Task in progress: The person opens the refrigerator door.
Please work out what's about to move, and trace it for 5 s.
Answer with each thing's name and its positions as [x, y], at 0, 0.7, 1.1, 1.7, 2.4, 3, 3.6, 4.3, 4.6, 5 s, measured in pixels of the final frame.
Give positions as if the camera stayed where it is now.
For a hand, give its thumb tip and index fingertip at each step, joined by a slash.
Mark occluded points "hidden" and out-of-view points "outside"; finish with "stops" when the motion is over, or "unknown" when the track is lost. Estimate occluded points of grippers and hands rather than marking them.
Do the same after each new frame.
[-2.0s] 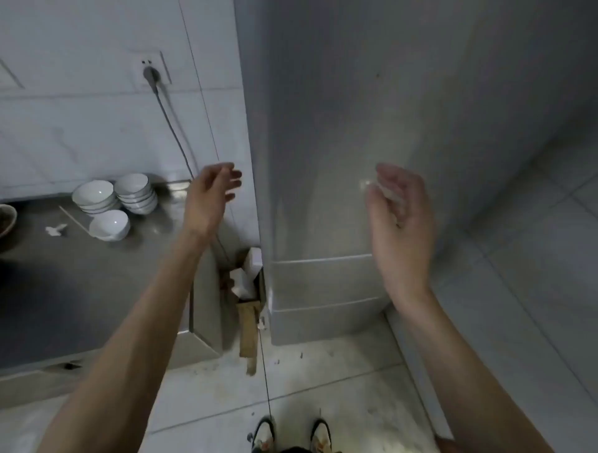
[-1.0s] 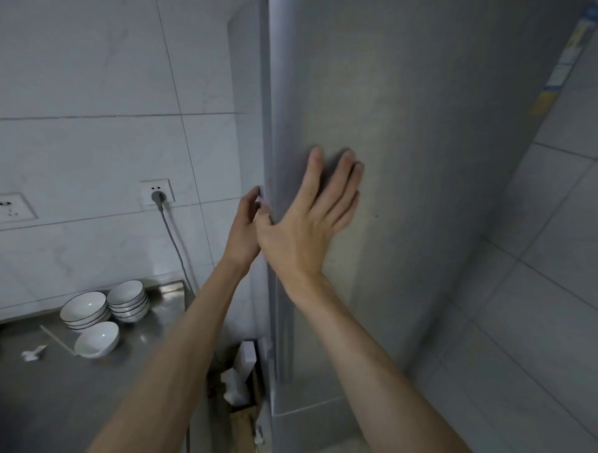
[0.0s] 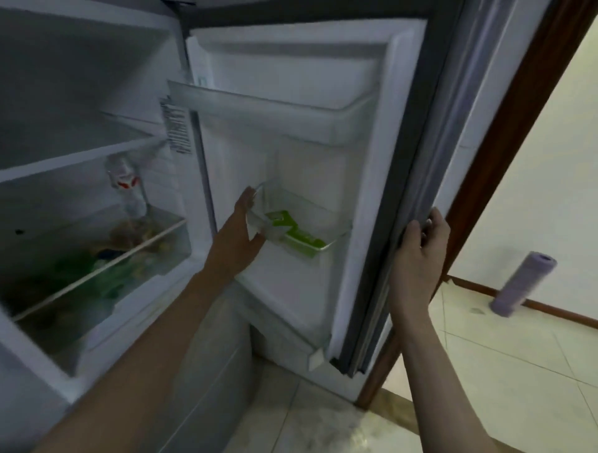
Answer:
gray upper refrigerator door: [313, 187] [316, 158] [306, 158] [297, 160] [247, 229] hidden hidden hidden hidden hidden
clear water bottle with white cap: [128, 186] [128, 186] [130, 184] [128, 191] [99, 357] outside hidden hidden hidden hidden
left hand: [265, 232]/[248, 188] [210, 203]/[198, 193] [144, 175]/[101, 173] [145, 184]/[113, 179] [131, 337]/[96, 339] unknown
right hand: [417, 220]/[433, 200] [287, 188]/[308, 202] [314, 178]/[317, 199] [310, 175]/[314, 197] [229, 341]/[232, 344] outside unknown

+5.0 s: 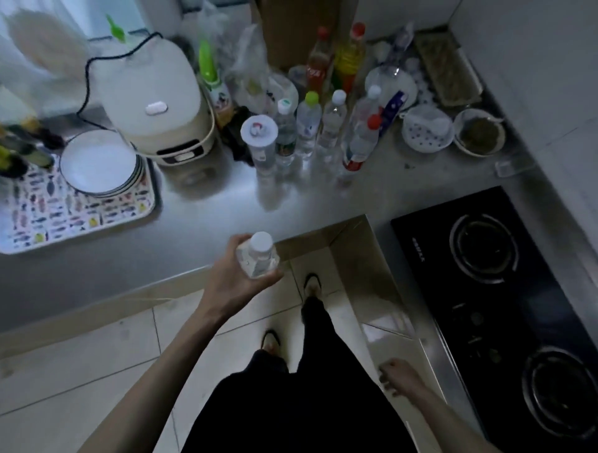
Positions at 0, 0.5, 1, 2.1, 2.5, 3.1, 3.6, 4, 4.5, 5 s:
clear water bottle with white cap: [259, 258] [324, 166] [330, 151] hidden hidden hidden hidden hidden hidden hidden
left hand: [281, 273]/[256, 242] [338, 174]/[321, 154] [342, 161]/[327, 143] outside outside outside outside outside unknown
right hand: [385, 374]/[384, 379] [366, 271]/[367, 278] [361, 284]/[358, 285] outside outside outside outside outside outside unknown

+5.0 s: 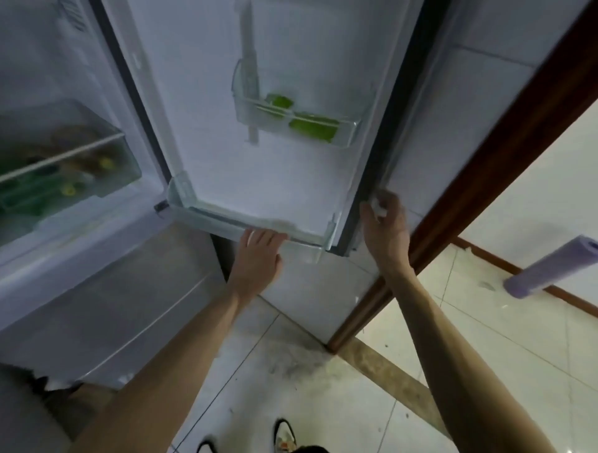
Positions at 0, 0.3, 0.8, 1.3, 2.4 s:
gray upper refrigerator door: [273, 112] [279, 134] [99, 132] outside outside
left hand: [274, 262]/[283, 243] [240, 285]/[241, 269] outside outside outside
right hand: [362, 205]/[374, 193] [386, 143]/[433, 112] [20, 287]/[43, 204] outside outside

